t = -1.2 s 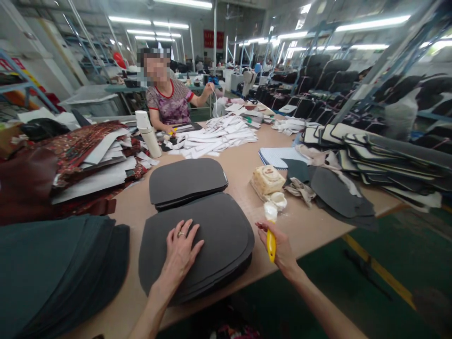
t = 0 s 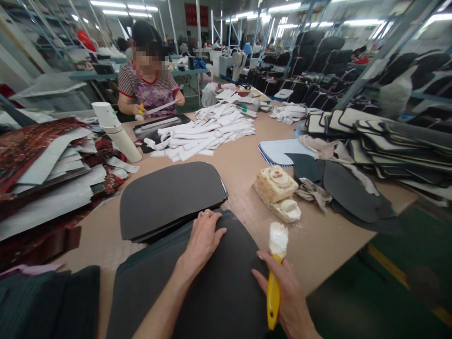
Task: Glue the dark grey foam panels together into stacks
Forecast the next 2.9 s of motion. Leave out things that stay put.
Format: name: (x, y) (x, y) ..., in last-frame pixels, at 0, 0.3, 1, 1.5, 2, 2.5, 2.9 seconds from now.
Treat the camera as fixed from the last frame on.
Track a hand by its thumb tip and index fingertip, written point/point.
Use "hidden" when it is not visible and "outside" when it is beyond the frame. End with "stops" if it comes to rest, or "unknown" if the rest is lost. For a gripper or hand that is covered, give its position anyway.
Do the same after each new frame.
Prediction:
yellow-handled glue brush: (275, 271) (277, 273) (280, 263) (259, 237) (256, 233) stops
dark grey foam panel: (194, 287) (200, 278) (219, 264) (219, 258) stops
left hand: (222, 227)/(223, 218) (224, 225)/(224, 218) (229, 214)/(230, 215) (232, 212)/(234, 215) (232, 219)/(235, 216) (233, 215)/(235, 221) (231, 214)/(234, 208)
right hand: (258, 271)/(258, 254) (260, 274)/(259, 255) (260, 266)/(264, 245) (248, 236)/(247, 219) (244, 234)/(245, 216) (245, 234)/(245, 217) (244, 233)/(242, 219)

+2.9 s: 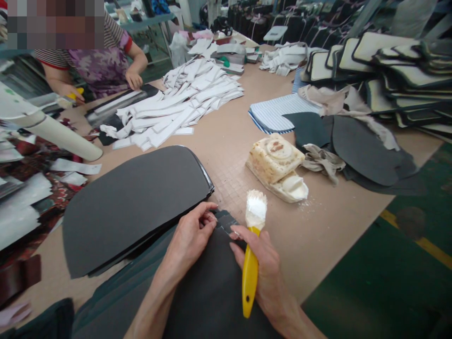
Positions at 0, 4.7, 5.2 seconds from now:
dark grey foam panel: (198, 303) outside outside

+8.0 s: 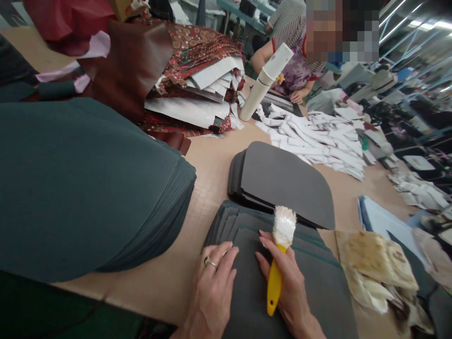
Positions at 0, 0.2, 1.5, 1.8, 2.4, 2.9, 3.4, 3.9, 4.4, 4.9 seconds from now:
yellow-handled glue brush: (278, 259) (281, 259) (285, 258) (328, 287) (320, 290) (370, 303) (342, 297) (332, 277) (326, 278) (324, 273)
left hand: (226, 265)/(237, 249) (225, 264)/(238, 251) (236, 263)/(251, 252) (276, 271)/(291, 250) (267, 270)/(280, 249) (278, 267)/(287, 245) (276, 288)/(269, 250) (304, 273)/(290, 236) (231, 252)/(227, 225) (199, 259)/(206, 233)
right hand: (261, 255)/(261, 240) (261, 256)/(264, 239) (265, 254)/(267, 239) (305, 274)/(306, 261) (306, 287)/(306, 279) (357, 298)/(350, 284) (331, 294)/(320, 276) (320, 276)/(314, 258) (310, 272)/(309, 256) (310, 272)/(306, 257)

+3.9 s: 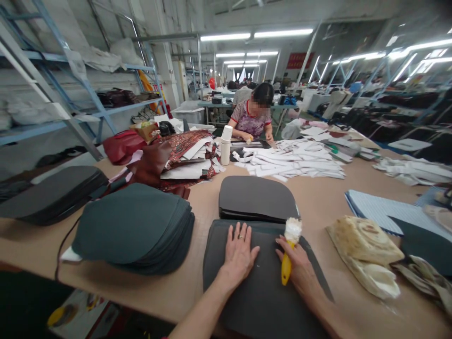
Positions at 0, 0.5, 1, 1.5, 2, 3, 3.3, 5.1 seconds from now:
yellow-handled glue brush: (290, 250) (290, 255) (287, 251) (286, 245) (295, 250) (191, 220) (226, 223) (305, 186)
dark green fabric panel: (127, 220) (127, 220) (127, 220) (127, 220) (129, 224) (138, 232) (170, 241) (264, 242)
left hand: (260, 246)/(251, 228) (208, 237)/(207, 226) (187, 235)/(191, 226) (236, 242)/(238, 227) (154, 238)/(151, 221) (165, 239)/(170, 240) (149, 276)/(167, 256) (258, 220)/(258, 206)
right hand: (279, 251)/(278, 242) (278, 253)/(278, 243) (276, 252)/(276, 244) (275, 242)/(273, 234) (281, 250)/(280, 234) (174, 220)/(188, 207) (211, 228)/(217, 207) (297, 177)/(285, 180)

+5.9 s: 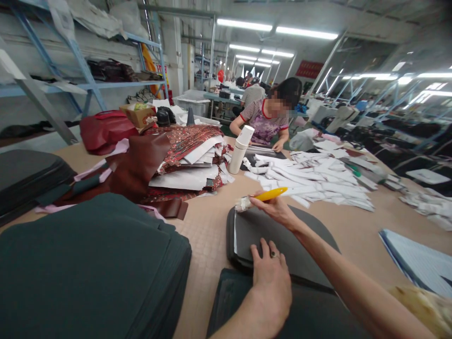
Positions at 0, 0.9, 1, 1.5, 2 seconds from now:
yellow-handled glue brush: (261, 198) (315, 195) (341, 205) (384, 259) (285, 252)
left hand: (287, 278)/(282, 256) (286, 271)/(285, 253) (285, 271)/(286, 253) (275, 266)/(286, 257) (240, 228)/(251, 213)
right hand: (251, 202)/(250, 201) (306, 194)/(305, 197) (331, 202)/(330, 207) (374, 253)/(365, 255) (274, 252)/(269, 248)

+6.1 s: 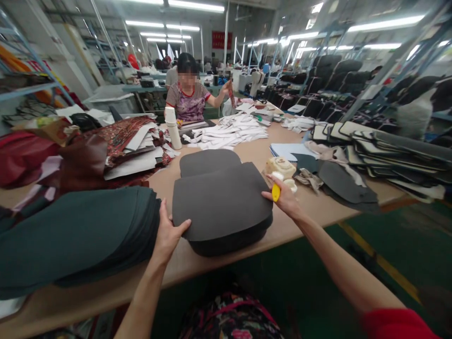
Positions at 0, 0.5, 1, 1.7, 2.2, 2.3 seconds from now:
dark grey foam panel: (220, 200) (226, 206) stops
right hand: (262, 192)/(266, 176) (264, 198)/(265, 184) stops

